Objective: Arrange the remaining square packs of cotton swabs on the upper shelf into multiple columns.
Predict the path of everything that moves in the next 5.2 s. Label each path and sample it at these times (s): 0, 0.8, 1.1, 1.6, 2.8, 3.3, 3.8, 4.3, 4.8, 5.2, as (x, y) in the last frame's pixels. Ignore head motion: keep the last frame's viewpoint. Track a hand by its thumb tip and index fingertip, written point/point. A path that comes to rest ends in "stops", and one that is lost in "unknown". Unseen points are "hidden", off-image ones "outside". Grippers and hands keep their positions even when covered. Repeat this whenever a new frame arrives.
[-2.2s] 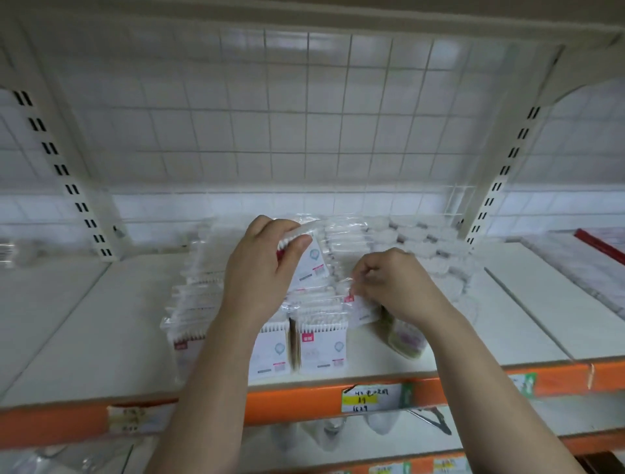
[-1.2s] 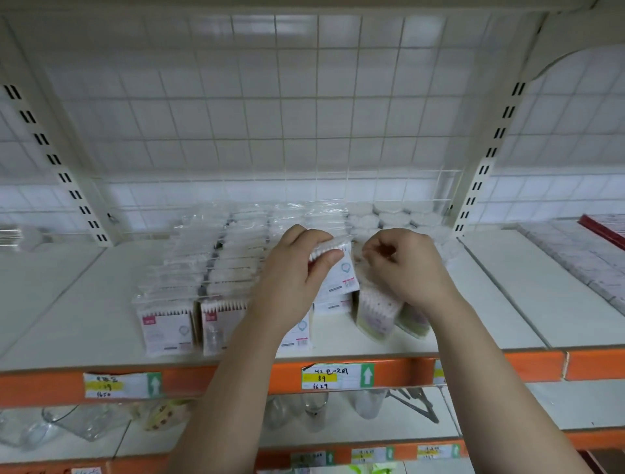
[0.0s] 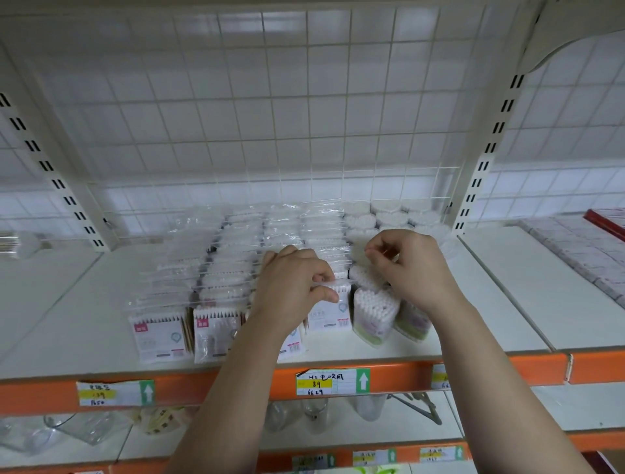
left hand: (343, 294)/(334, 280) (154, 277)/(164, 272) outside outside outside outside outside outside outside outside
right hand: (373, 254)/(369, 259) (220, 266)/(208, 263) (10, 326)/(1, 323) outside outside outside outside outside outside outside

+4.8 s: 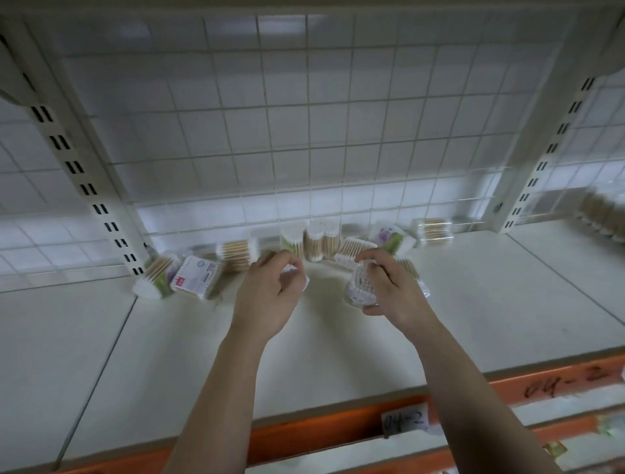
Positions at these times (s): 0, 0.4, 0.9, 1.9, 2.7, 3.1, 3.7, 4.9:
heart-shaped tub of cotton swabs: (296, 278) (382, 274) outside outside outside outside outside outside
heart-shaped tub of cotton swabs: (362, 286) (456, 286) outside outside outside outside outside outside
left hand: (302, 273)/(306, 273) (406, 281)/(388, 264) outside outside outside outside outside outside
right hand: (372, 263)/(355, 261) (434, 290)/(441, 264) outside outside outside outside outside outside

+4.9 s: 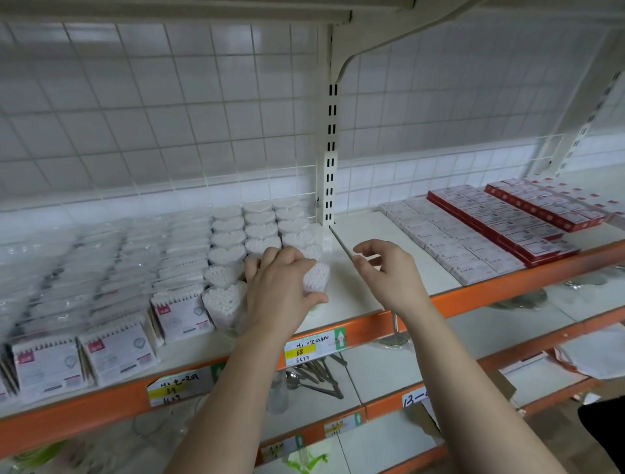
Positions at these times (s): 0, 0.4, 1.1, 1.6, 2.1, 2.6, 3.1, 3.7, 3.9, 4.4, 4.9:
left hand: (330, 294)/(317, 260) (326, 281)/(303, 253) (48, 314)/(57, 297) outside outside outside outside outside outside outside outside
right hand: (356, 256)/(352, 252) (347, 251)/(343, 245) (107, 280)/(99, 264) outside outside outside outside outside outside outside outside

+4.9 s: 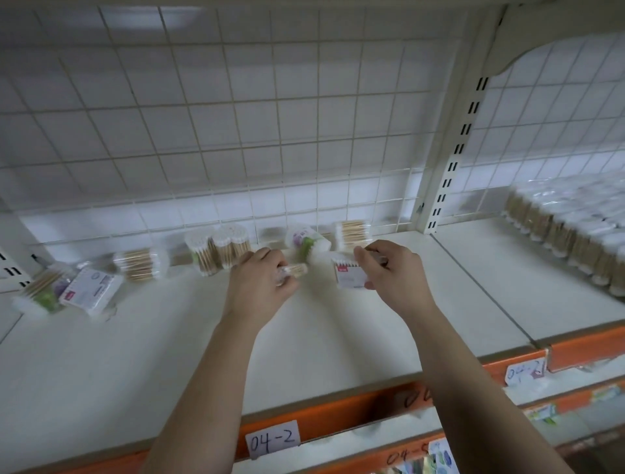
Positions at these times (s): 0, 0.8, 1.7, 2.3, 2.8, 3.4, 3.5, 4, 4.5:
square pack of cotton swabs: (351, 273) (553, 282) outside outside outside outside outside hidden hidden
square pack of cotton swabs: (291, 273) (462, 268) outside outside outside outside outside outside outside
left hand: (291, 277)/(282, 276) (494, 271)/(482, 249) outside outside outside outside outside outside outside
right hand: (360, 247)/(361, 262) (550, 270)/(559, 260) outside outside outside outside outside outside outside

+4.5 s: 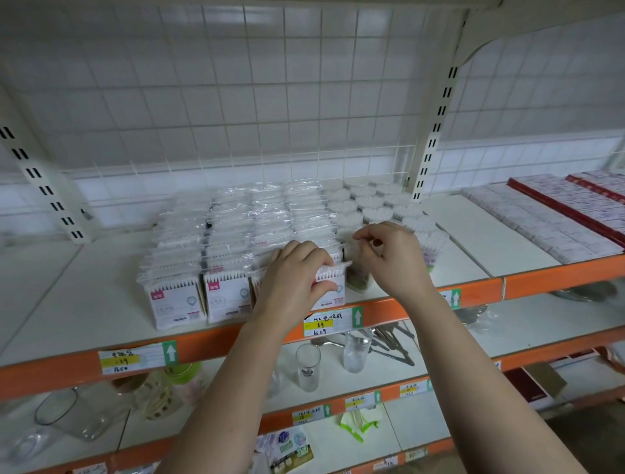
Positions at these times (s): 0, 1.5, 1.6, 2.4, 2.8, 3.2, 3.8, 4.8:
left hand: (336, 284)/(328, 265) (239, 268)/(230, 253) (213, 275)/(207, 258) outside outside outside outside outside
right hand: (366, 243)/(355, 238) (272, 254)/(258, 247) (247, 257)/(234, 251) outside outside outside outside outside

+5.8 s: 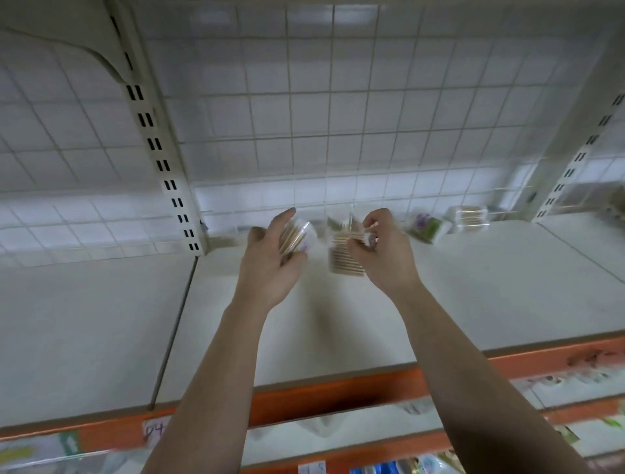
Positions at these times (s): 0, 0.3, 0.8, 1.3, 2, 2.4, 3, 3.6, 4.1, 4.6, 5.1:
heart-shaped tub of cotton swabs: (296, 239) (396, 239) outside outside outside outside outside outside outside outside outside
square pack of cotton swabs: (348, 252) (442, 263) outside outside outside outside outside outside outside outside outside
left hand: (304, 248)/(295, 207) (413, 246)/(404, 208) outside outside outside outside outside outside outside outside outside
right hand: (354, 241)/(365, 225) (448, 258)/(447, 235) outside outside outside outside outside outside outside outside outside

